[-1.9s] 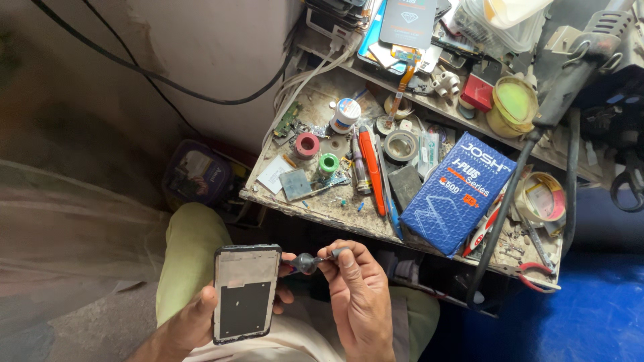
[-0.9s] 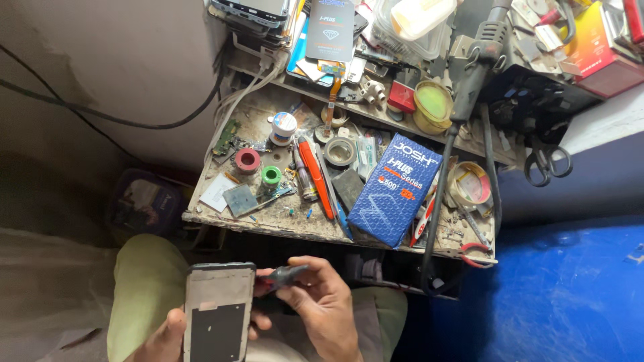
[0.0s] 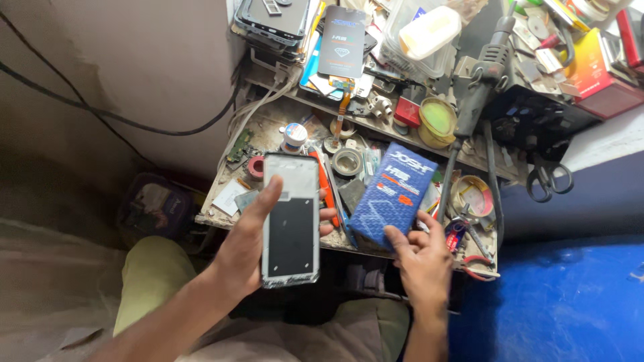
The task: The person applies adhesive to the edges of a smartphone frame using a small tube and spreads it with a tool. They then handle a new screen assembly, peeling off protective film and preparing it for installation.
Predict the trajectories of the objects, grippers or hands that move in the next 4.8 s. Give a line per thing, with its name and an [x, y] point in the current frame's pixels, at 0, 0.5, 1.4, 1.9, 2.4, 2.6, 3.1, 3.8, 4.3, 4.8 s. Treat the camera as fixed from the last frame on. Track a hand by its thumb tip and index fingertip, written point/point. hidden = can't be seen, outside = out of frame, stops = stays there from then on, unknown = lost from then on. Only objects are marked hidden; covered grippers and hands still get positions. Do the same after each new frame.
smartphone frame: [291, 220] [258, 210] [366, 184] [370, 171] [361, 169] stops
blue JOSH screen box: [393, 197] [497, 197] [476, 222] [475, 219] [477, 216] [490, 209] [471, 227] [296, 296] [287, 274] hidden
left hand: [270, 181]/[318, 195] [224, 165]/[285, 178] [385, 145]/[378, 162] [395, 160]/[356, 120] [364, 165]/[347, 116] [302, 207]/[299, 171] [251, 327]/[257, 303] [241, 303]/[248, 280] [233, 305]/[240, 283] [244, 316]/[249, 298]
right hand: [398, 231]/[418, 216] [499, 240]/[511, 230] [475, 231]/[504, 230] [435, 239]/[476, 223] [460, 215]/[498, 224] [471, 212]/[529, 220] [467, 235]/[515, 229] [339, 289]/[340, 282] [288, 297]/[294, 296] [359, 84]/[372, 80]

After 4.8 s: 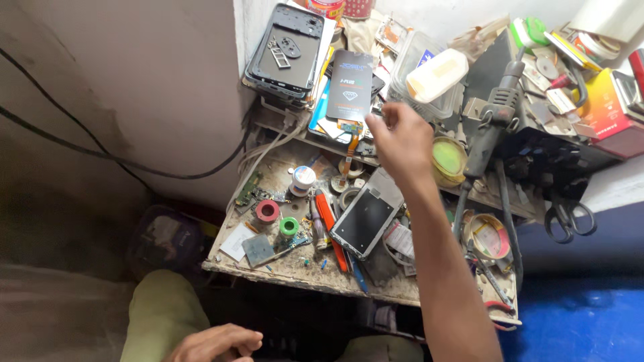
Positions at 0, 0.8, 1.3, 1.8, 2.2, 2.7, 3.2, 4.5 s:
replacement screen with green backing and orange flex cable: [350, 85] [413, 132] [274, 275] [223, 283] [248, 328] outside outside outside
left hand: [247, 357]/[252, 336] [242, 359]/[258, 334] [284, 296]/[308, 254] [256, 300]/[262, 253] [280, 347]/[260, 286] [297, 327]/[306, 330] [294, 335]/[303, 339] [301, 352]/[309, 336]
right hand: [367, 119]/[381, 114] [434, 199]/[429, 178] outside/[294, 353] outside/[313, 325] [324, 320]/[309, 313] [318, 331]/[313, 333] [311, 345]/[317, 328] [309, 347]/[317, 345]

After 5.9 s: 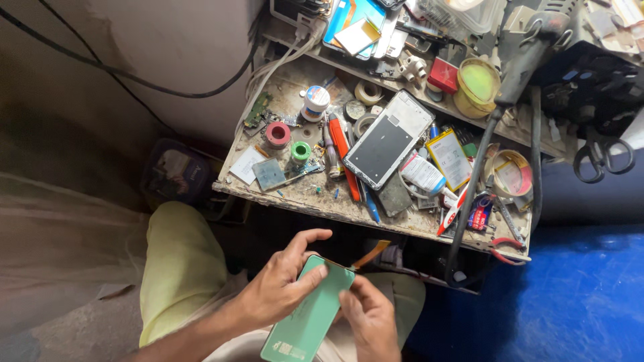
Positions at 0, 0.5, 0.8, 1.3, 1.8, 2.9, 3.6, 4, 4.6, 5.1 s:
replacement screen with green backing and orange flex cable: [308, 314] [301, 308] [315, 295] [316, 267] [308, 271] [303, 277] [302, 275] [301, 275] [297, 273] [295, 282]
left hand: [322, 271]/[326, 233] [314, 259]/[314, 215] [285, 255]/[285, 217] [290, 307]/[279, 225] [277, 302]/[275, 215] [277, 307]/[275, 226] [279, 309]/[270, 228] [277, 311]/[270, 229] [274, 304]/[262, 225] [268, 312]/[264, 224]
right hand: [343, 293]/[338, 278] [360, 282]/[340, 275] [355, 278]/[344, 272] [362, 282]/[352, 262] [379, 273]/[366, 273] [367, 275]/[359, 278] [350, 277]/[352, 271] [356, 266]/[350, 264] [378, 272]/[374, 274] [344, 292]/[347, 254]

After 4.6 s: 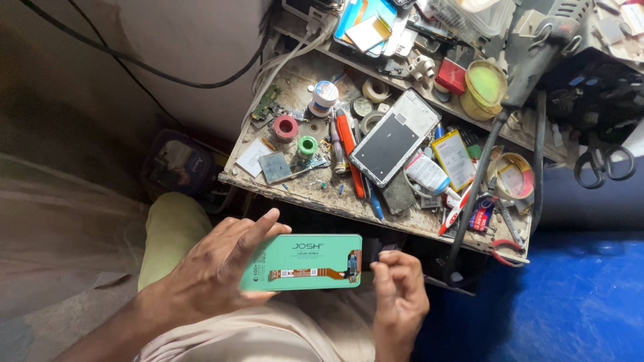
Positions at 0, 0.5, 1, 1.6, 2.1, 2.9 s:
replacement screen with green backing and orange flex cable: [302, 262] [298, 272] [296, 279] [318, 271] [306, 266] [327, 282]
left hand: [276, 294]/[271, 212] [271, 301]/[273, 212] [264, 312]/[279, 212] [277, 275]/[288, 247] [282, 242]/[292, 243] [309, 241]/[317, 248]
right hand: [380, 266]/[376, 269] [345, 285]/[349, 249] [401, 252]/[384, 253] [357, 286]/[348, 274] [348, 280]/[348, 267] [372, 307]/[320, 279]

